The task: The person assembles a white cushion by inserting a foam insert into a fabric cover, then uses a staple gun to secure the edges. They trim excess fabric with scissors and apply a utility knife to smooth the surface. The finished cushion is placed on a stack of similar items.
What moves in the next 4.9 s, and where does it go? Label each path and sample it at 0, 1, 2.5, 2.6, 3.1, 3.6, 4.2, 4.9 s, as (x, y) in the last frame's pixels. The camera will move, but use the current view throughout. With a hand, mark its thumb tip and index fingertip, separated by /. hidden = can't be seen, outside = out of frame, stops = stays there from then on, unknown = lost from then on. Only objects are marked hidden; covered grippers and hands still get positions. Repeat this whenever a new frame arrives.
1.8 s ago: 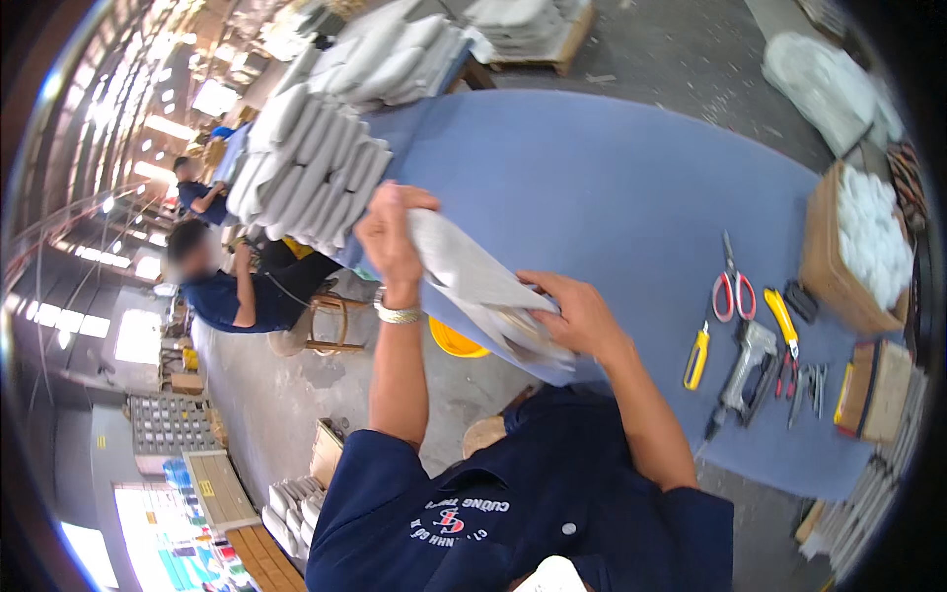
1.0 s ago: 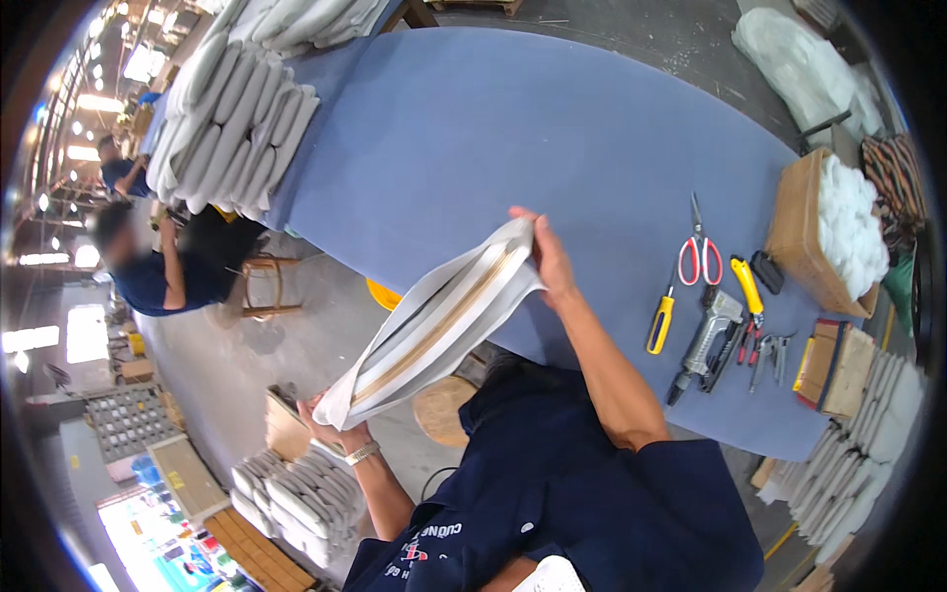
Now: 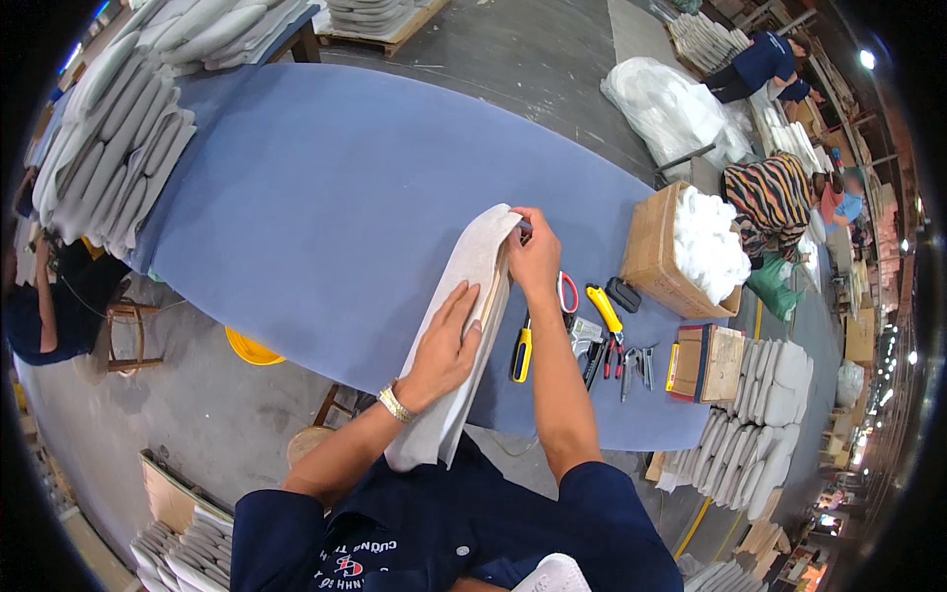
grey fabric-covered cushion: (462, 337) (450, 312) (447, 296) (452, 297) (455, 294) (471, 289) (485, 307) (484, 318)
silver pneumatic staple gun: (586, 346) (586, 346) (586, 346) (586, 346) (586, 346) (586, 346) (586, 346) (605, 324)
left hand: (477, 327)/(470, 285) (507, 217)/(497, 238) (489, 204)/(505, 220) (494, 213)/(506, 233) (510, 225)/(514, 239) (507, 238)/(521, 226) (519, 249)/(532, 223) (518, 269)/(531, 218)
right hand: (510, 228)/(515, 212) (507, 215)/(506, 223) (496, 230)/(490, 238) (503, 230)/(498, 236) (510, 236)/(504, 245) (514, 255)/(503, 262) (552, 331)/(568, 325) (574, 328)/(587, 303)

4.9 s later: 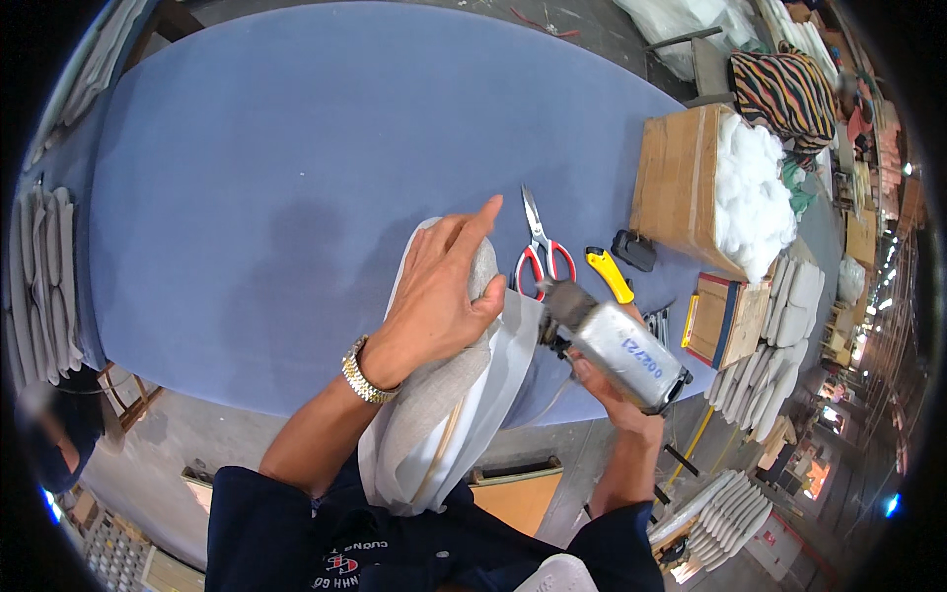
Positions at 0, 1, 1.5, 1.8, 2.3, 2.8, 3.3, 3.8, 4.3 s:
grey fabric-covered cushion: (444, 388) (422, 365) (433, 370) (433, 368) (434, 369) (429, 372) (418, 374) (347, 423) (484, 539)
silver pneumatic staple gun: (616, 348) (552, 317) (557, 317) (557, 328) (547, 315) (535, 296) (585, 334) (551, 364) hidden
left hand: (484, 287)/(493, 201) (486, 237)/(514, 225) (521, 218)/(473, 240) (518, 224)/(479, 250) (517, 226)/(492, 250) (512, 214)/(475, 244) (489, 241)/(448, 212) (329, 374)/(285, 265) (502, 559)/(443, 563)
right hand: (573, 367)/(591, 321) (561, 346)/(535, 271) (569, 352)/(529, 255) (564, 357)/(533, 264) (549, 346)/(520, 252) (535, 330)/(508, 239) (558, 343)/(590, 303) (555, 327)/(572, 303) (630, 507)/(487, 406)

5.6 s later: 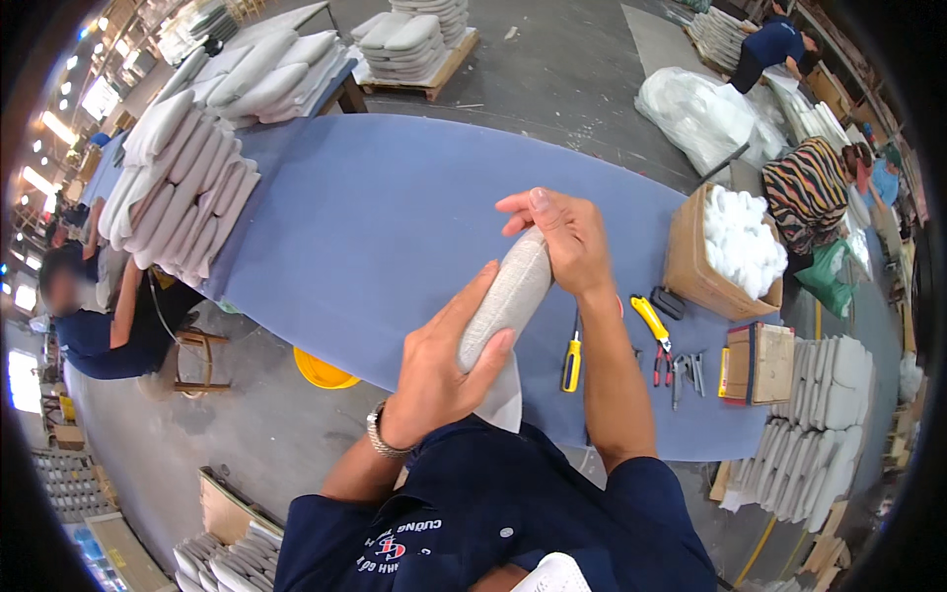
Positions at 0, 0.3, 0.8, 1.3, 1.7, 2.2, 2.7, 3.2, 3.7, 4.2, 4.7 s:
grey fabric-covered cushion: (503, 308) (512, 311) (395, 290) (340, 274) (345, 257) (424, 288) (378, 325) (338, 333) (384, 402) (481, 388) (490, 378)
yellow-handled screwdriver: (571, 364) (571, 364) (571, 364) (571, 364) (571, 364) (571, 364) (571, 364) (571, 364) (558, 366) (730, 293) (554, 327)
left hand: (510, 333)/(490, 267) (496, 351)/(512, 283) (364, 286)/(356, 245) (332, 219)/(333, 214) (340, 230)/(340, 188) (359, 327)/(393, 259) (386, 268)/(429, 239) (300, 278)/(344, 271) (419, 302)/(455, 307) (546, 269)/(573, 267) (555, 246)/(579, 238)
right hand: (537, 185)/(502, 206) (569, 200)/(525, 235) (473, 203)/(444, 233) (334, 163)/(362, 189) (356, 181)/(378, 175) (530, 226)/(489, 224) (463, 239)/(440, 231) (490, 316)/(502, 298) (556, 373)/(569, 364) (750, 289)/(709, 236) (593, 324)/(566, 259)

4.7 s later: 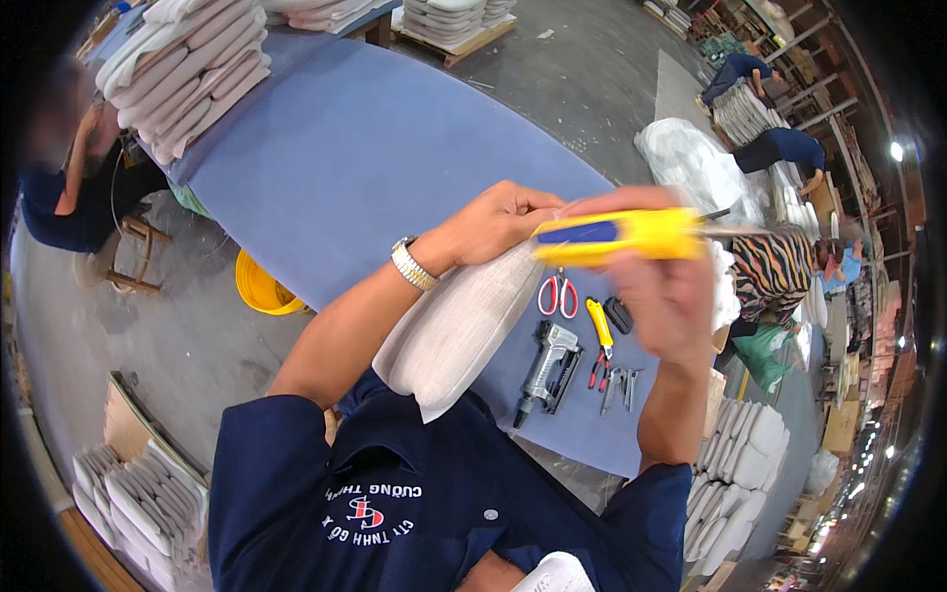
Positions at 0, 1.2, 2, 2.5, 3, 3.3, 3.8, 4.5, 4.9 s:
grey fabric-covered cushion: (462, 326) (431, 300) (350, 241) (334, 247) (332, 252) (328, 252) (330, 247) (333, 252) (300, 279)
yellow-handled screwdriver: (627, 237) (679, 222) (582, 364) (588, 374) stops
left hand: (565, 215)/(584, 218) (518, 182)/(541, 179) (295, 138)/(365, 82) (303, 102)/(353, 87) (308, 105)/(357, 97) (297, 110)/(346, 99) (304, 104)/(351, 97) (293, 115)/(342, 100) (206, 177)/(243, 150)
right hand: (640, 256)/(610, 208) (548, 228)/(561, 171) (589, 358)/(597, 355) (631, 542)/(576, 520) (534, 564)/(545, 554) (537, 568)/(539, 551) (547, 549)/(537, 536) (575, 560)/(520, 541) (441, 352)/(435, 328)

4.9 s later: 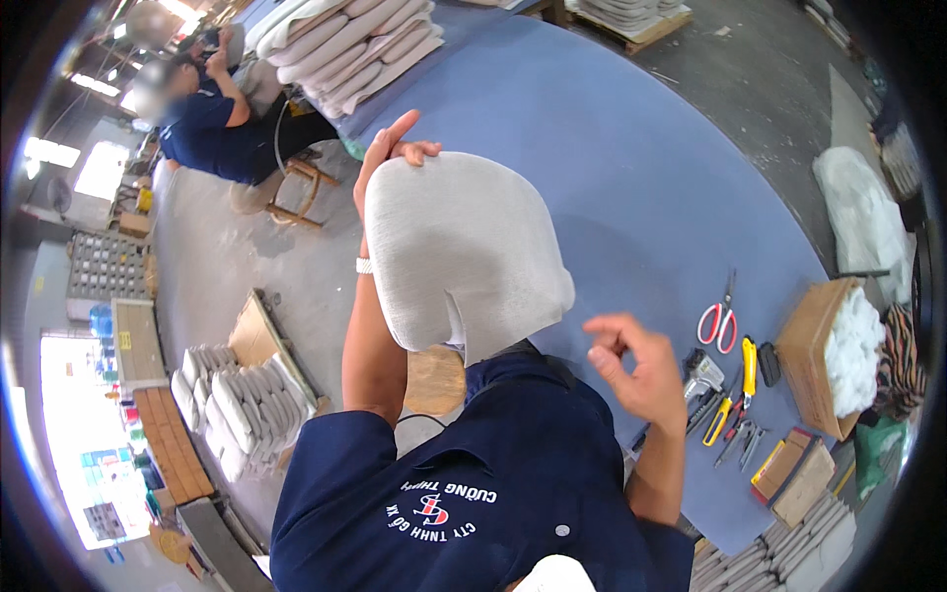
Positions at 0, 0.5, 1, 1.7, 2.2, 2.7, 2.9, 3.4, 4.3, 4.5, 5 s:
grey fabric-covered cushion: (465, 252) (439, 315) (469, 339) (648, 286) (624, 287) (529, 240) (510, 238) (518, 176) (634, 245) (650, 245) (667, 227)
left hand: (374, 138)/(416, 116) (328, 283)/(357, 271) (408, 342)/(403, 344) (558, 309)/(558, 249) (618, 289)/(619, 240) (557, 153)/(539, 156) (477, 82)/(513, 116) (538, 17)/(564, 72) (708, 208)/(727, 201) (708, 213)/(729, 209) (704, 205)/(723, 208)
right hand: (589, 361)/(591, 335) (581, 401)/(580, 388) (597, 370)/(587, 369) (775, 310)/(738, 275) (680, 301)/(684, 268) (531, 291)/(577, 217) (524, 282)/(549, 223) (529, 193)/(546, 173) (711, 238)/(693, 252) (725, 236)/(713, 254) (720, 225)/(704, 231)

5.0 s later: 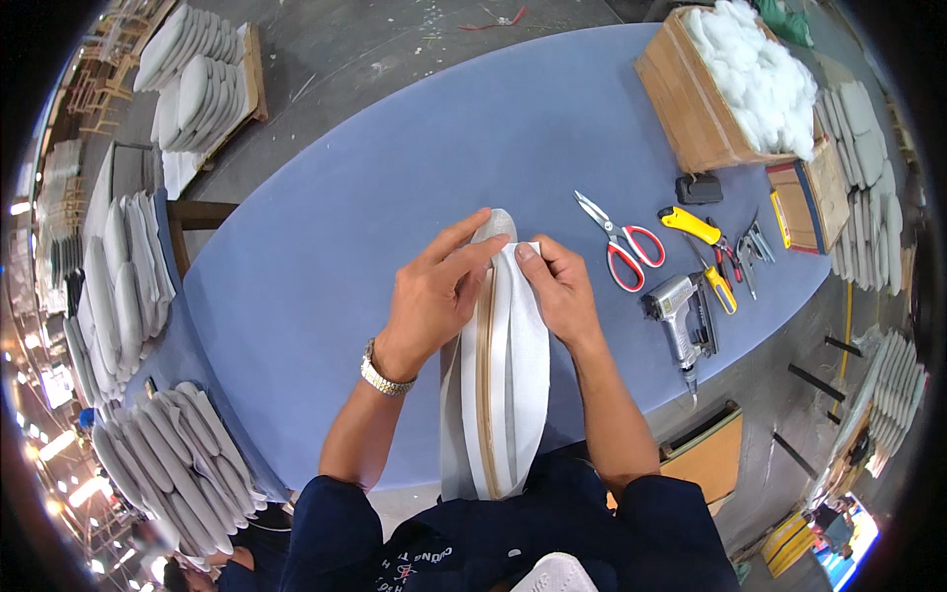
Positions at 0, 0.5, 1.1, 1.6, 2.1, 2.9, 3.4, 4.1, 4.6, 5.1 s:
grey fabric-covered cushion: (496, 358) (507, 357) (524, 362) (511, 356) (521, 360) (518, 369) (518, 359) (521, 344) (512, 343) (498, 341)
silver pneumatic staple gun: (681, 317) (681, 317) (681, 317) (681, 317) (681, 317) (681, 317) (681, 317) (678, 305) (597, 299) (580, 285)
left hand: (480, 261)/(496, 234) (498, 250)/(509, 235) (519, 261)/(523, 264) (480, 232)/(505, 241) (530, 220)/(554, 228) (530, 248)/(547, 230) (522, 252)/(533, 217) (535, 275)/(539, 211) (529, 286)/(536, 213) (527, 283)/(533, 209)
right hand: (519, 246)/(517, 271) (517, 256)/(526, 272) (514, 306)/(541, 316) (513, 318)/(538, 328) (532, 286)/(556, 304) (509, 322)/(531, 332) (626, 317)/(638, 311) (655, 331)/(661, 284) (596, 335)/(579, 250) (580, 327)/(565, 240)

